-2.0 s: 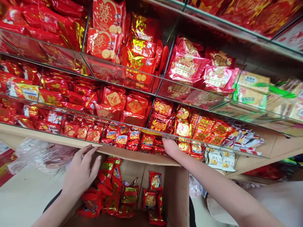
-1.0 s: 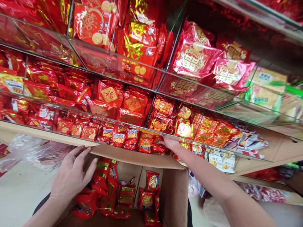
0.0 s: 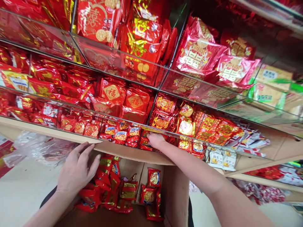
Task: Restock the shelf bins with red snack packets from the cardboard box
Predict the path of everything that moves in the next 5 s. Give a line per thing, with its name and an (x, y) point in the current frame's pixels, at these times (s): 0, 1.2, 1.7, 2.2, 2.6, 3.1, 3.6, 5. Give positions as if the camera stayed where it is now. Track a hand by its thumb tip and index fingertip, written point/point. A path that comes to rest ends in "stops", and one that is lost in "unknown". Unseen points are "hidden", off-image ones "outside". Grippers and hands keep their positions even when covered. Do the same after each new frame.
red snack packet with gold and blue print: hidden (161, 144) (174, 148) (177, 156) (182, 170) (155, 174) (152, 139) (146, 138)
left hand: (99, 157)/(94, 143) (99, 157)/(94, 143) (99, 157)/(95, 142) (99, 155)/(94, 143) (119, 163)/(117, 144) (137, 165)/(137, 158) (113, 151)/(112, 149) (111, 152)/(111, 144)
right hand: (148, 142)/(149, 138) (165, 144)/(165, 141) (173, 146)/(176, 146) unknown

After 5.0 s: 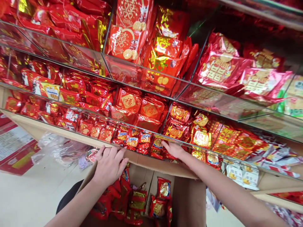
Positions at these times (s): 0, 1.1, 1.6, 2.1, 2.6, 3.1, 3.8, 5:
red snack packet with gold back: (138, 200) (137, 205) (140, 213) (141, 212) (142, 213) (142, 214) (142, 211) (144, 209)
left hand: (126, 158)/(126, 150) (125, 175)/(128, 162) (135, 194)/(134, 199) (132, 194)/(130, 206) (133, 192)/(133, 198) (134, 191)/(134, 196) (133, 191)/(135, 192) (134, 199)/(135, 188)
right hand: (162, 143)/(164, 140) (139, 204)/(136, 196) (154, 196)/(150, 206) (159, 194)/(151, 198) (162, 192)/(155, 205) (161, 192)/(155, 207) (161, 191)/(156, 206) (153, 213)/(156, 199)

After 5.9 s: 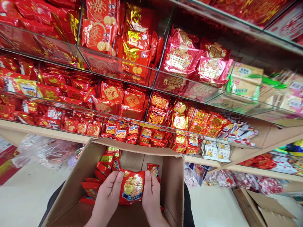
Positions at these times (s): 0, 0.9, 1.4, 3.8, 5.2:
red snack packet with gold back: (132, 187) (130, 179) (174, 147) (158, 136) (159, 135)
red snack packet with blue label: (153, 170) (153, 170) (153, 170) (153, 170) (126, 184)
left hand: (124, 174)/(124, 182) (122, 171)/(122, 175) (101, 142)/(101, 140) (100, 145)/(100, 140) (123, 179)/(122, 175)
right hand: (147, 172)/(141, 182) (138, 176)/(137, 172) (177, 148)/(180, 143) (158, 133)/(160, 133) (139, 174)/(138, 182)

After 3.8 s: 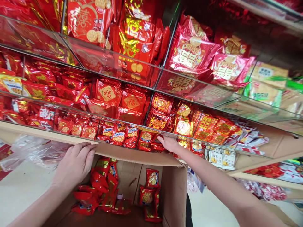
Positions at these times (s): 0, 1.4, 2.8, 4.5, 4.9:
red snack packet with blue label: (152, 178) (122, 197) (123, 205) (126, 207) (133, 198)
left hand: (93, 152)/(95, 145) (118, 193)/(117, 186) (115, 187)/(113, 191) (118, 185)/(116, 185) (118, 188)/(122, 192)
right hand: (159, 138)/(160, 136) (136, 187)/(135, 196) (142, 184)/(138, 196) (145, 183)/(141, 191) (143, 191)/(138, 199)

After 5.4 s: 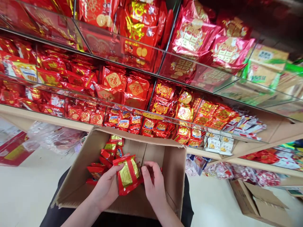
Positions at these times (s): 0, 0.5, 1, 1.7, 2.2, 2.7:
red snack packet with blue label: (128, 175) (128, 173) (139, 167) (175, 147) (166, 132) (157, 129)
left hand: (125, 163)/(131, 156) (128, 176)/(129, 168) (134, 169)/(135, 160) (108, 138)/(109, 132) (103, 135)/(100, 127) (109, 132)/(109, 123)
right hand: (144, 168)/(142, 168) (144, 169)/(139, 168) (144, 167)/(147, 161) (177, 153)/(180, 146) (171, 136)/(170, 131) (160, 128)/(159, 126)

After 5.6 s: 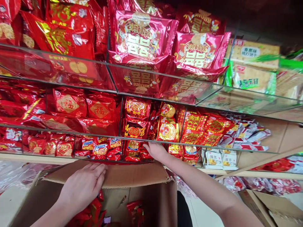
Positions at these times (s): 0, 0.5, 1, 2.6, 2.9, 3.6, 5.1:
red snack packet with gold lettering: (134, 212) (134, 212) (134, 212) (115, 213) (120, 209) (116, 212) (187, 201)
left hand: (103, 172)/(106, 171) (104, 172)/(106, 171) (103, 170)/(106, 170) (102, 226)/(102, 217) (101, 205)/(105, 206) (96, 204)/(99, 208) (143, 162)/(142, 157)
right hand: (144, 145)/(145, 146) (142, 141)/(141, 138) (147, 148)/(146, 143) (121, 218)/(119, 220) (137, 199)/(130, 208) (130, 203)/(125, 207) (200, 209)/(196, 205)

